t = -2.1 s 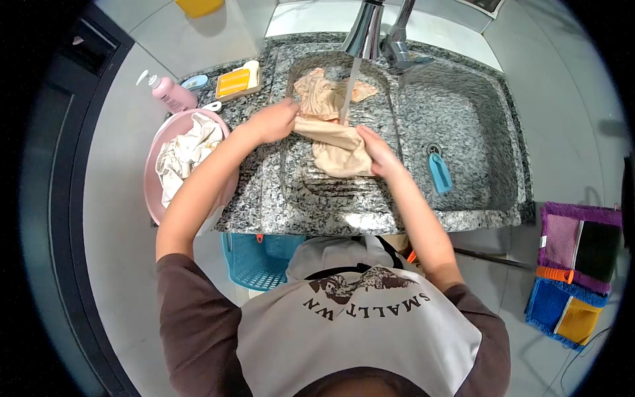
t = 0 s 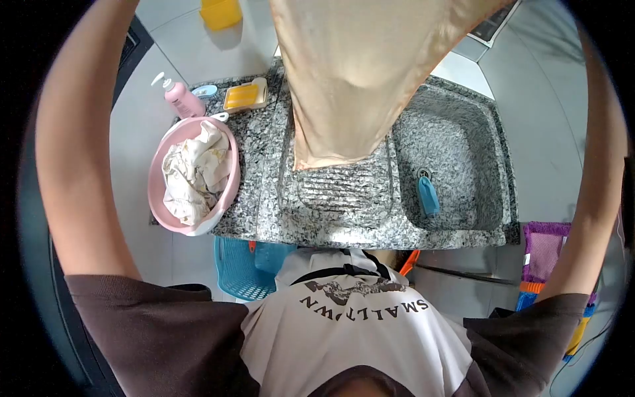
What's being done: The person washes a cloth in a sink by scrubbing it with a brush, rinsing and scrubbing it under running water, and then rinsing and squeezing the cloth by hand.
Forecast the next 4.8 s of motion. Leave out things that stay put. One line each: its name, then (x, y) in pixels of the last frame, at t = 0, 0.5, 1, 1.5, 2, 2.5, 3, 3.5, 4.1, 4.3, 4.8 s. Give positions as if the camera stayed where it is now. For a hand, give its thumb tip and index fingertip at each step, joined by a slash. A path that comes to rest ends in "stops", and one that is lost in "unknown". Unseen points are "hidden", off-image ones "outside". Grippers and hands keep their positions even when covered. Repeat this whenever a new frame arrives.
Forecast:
peach patterned cloth: hidden (340, 150) (339, 152) (332, 104) (335, 130) (336, 132) (334, 128) stops

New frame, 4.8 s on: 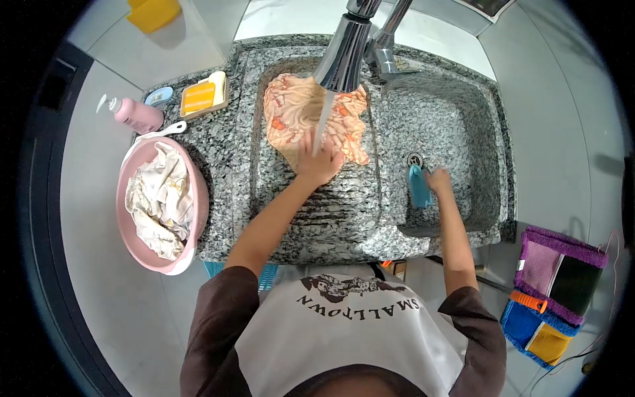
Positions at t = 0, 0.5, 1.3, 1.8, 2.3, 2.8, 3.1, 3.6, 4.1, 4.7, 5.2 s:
blue scrub brush with handle: (419, 187) (420, 177) (422, 163) (384, 135) (293, 147) (280, 167) (292, 132) (289, 141) (300, 122) (296, 126) (281, 173)
left hand: (339, 155)/(326, 136) (328, 142)/(327, 133) (322, 159)/(319, 138) (299, 198)/(297, 180) (296, 187)/(296, 182) (289, 212)/(294, 199) (288, 213)/(294, 199) (289, 210)/(291, 203) (290, 211)/(291, 201) (295, 216)/(290, 205) (295, 215)/(291, 205)
right hand: (423, 169)/(435, 164) (402, 178)/(411, 163) (410, 171)/(424, 159) (374, 145)/(387, 126) (295, 164)/(294, 140) (291, 165)/(284, 140) (298, 147)/(291, 128) (297, 156)/(292, 137) (298, 141)/(306, 121) (301, 149)/(295, 132) (288, 171)/(283, 150)

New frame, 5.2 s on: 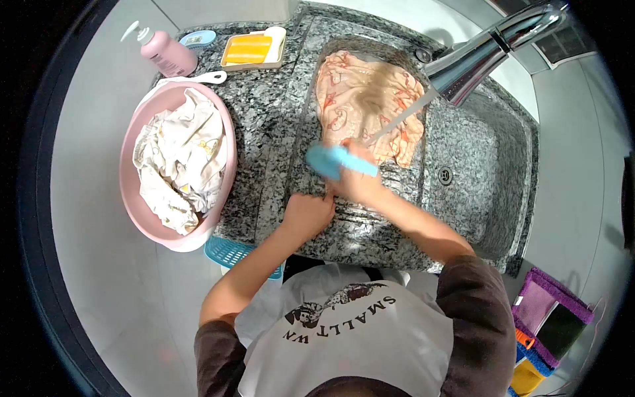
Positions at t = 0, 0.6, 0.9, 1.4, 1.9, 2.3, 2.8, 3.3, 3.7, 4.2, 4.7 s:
peach patterned cloth: (369, 111) (367, 118) (368, 111) (363, 114) (362, 116) (358, 116) (362, 118) (358, 120) (355, 130) (359, 139) (358, 143)
blue scrub brush with handle: (339, 162) (371, 106) (421, 139) (404, 140) (368, 140) (386, 132) (406, 119) (461, 171) (442, 158) (373, 129) (388, 101)
left hand: (330, 206)/(327, 194) (336, 193)/(333, 184) (376, 150)/(371, 134) (326, 168)/(338, 152) (314, 186)/(322, 176) (316, 184)/(318, 181) (321, 183)/(322, 177) (405, 158)/(413, 141) (355, 199)/(368, 190) (354, 225)/(378, 227) (356, 226)/(375, 228)
right hand: (333, 157)/(334, 133) (350, 115)/(366, 98) (402, 134)/(420, 123) (382, 142)/(399, 126) (351, 143)/(365, 126) (363, 136)/(371, 119) (389, 124)/(406, 104) (441, 170)/(459, 157) (422, 165)/(436, 146) (354, 144)/(357, 125) (368, 118)/(373, 103)

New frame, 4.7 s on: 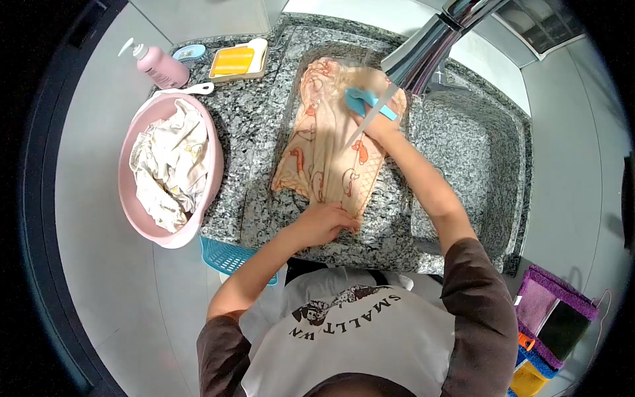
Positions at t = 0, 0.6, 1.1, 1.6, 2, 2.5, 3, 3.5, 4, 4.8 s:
peach patterned cloth: (337, 144) (337, 140) (336, 139) (339, 145) (340, 150) (351, 146) (349, 150) (347, 152) stops
blue scrub brush with handle: (369, 103) (350, 166) (358, 147) (355, 130) (391, 147) (438, 153) (381, 134) (325, 114) (327, 106) (325, 101)
left hand: (338, 226)/(357, 227) (337, 227)/(357, 227) (342, 227)/(359, 226) (321, 177)/(314, 154) (317, 199)/(304, 175) (380, 172)/(378, 146) (342, 188)/(334, 166) (334, 206)/(333, 197) (338, 217)/(338, 207) (341, 218)/(338, 207)
right hand: (350, 120)/(355, 106) (341, 159)/(346, 140) (345, 156)/(346, 135) (340, 140)/(345, 124) (375, 163)/(384, 140) (420, 161)/(432, 142) (361, 151)/(373, 127) (315, 135)/(308, 114) (315, 131)/(310, 113) (312, 122)/(307, 100)

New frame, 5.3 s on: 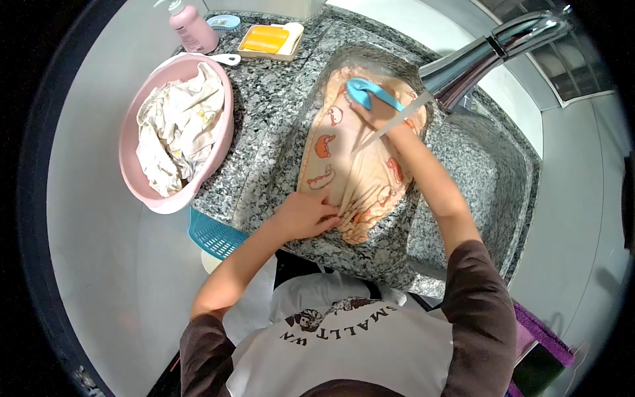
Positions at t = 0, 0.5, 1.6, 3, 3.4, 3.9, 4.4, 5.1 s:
peach patterned cloth: (359, 156) (366, 158) (363, 158) (358, 169) (357, 168) (357, 167) (357, 168) (344, 168)
blue scrub brush with handle: (371, 94) (390, 165) (342, 156) (352, 111) (360, 107) (346, 149) (399, 137) (386, 167)
left hand: (334, 220)/(334, 208) (350, 176)/(346, 150) (348, 221)/(341, 215) (322, 215)/(326, 207) (323, 211)/(323, 203) (320, 216)/(324, 204) (341, 181)/(341, 168) (330, 193)/(332, 163)
right hand: (352, 108)/(361, 91) (371, 180)/(384, 158) (332, 154)/(332, 129) (332, 128)/(335, 105) (336, 130)/(343, 108) (330, 145)/(335, 118) (377, 136)/(393, 125) (363, 171)/(380, 155)

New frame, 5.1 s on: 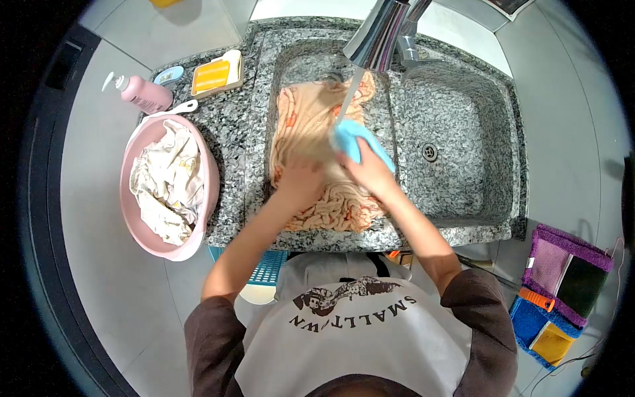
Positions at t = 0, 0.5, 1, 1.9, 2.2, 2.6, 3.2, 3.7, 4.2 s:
blue scrub brush with handle: (360, 144) (352, 101) (340, 143) (368, 104) (375, 124) (406, 156) (351, 103) (356, 88) (357, 81)
left hand: (322, 186)/(314, 159) (340, 197)/(340, 186) (339, 201)/(343, 194) (345, 168)/(344, 156) (344, 163)/(344, 158) (359, 194)/(366, 178) (355, 191)/(352, 178) (354, 203)/(346, 198) (353, 203)/(347, 196)
right hand: (340, 156)/(351, 135) (335, 119)/(341, 100) (333, 140)/(334, 115) (349, 109)/(357, 99) (358, 133)/(357, 123) (384, 171)/(394, 149) (337, 116)/(341, 93) (341, 107)/(345, 90) (342, 97)/(346, 79)

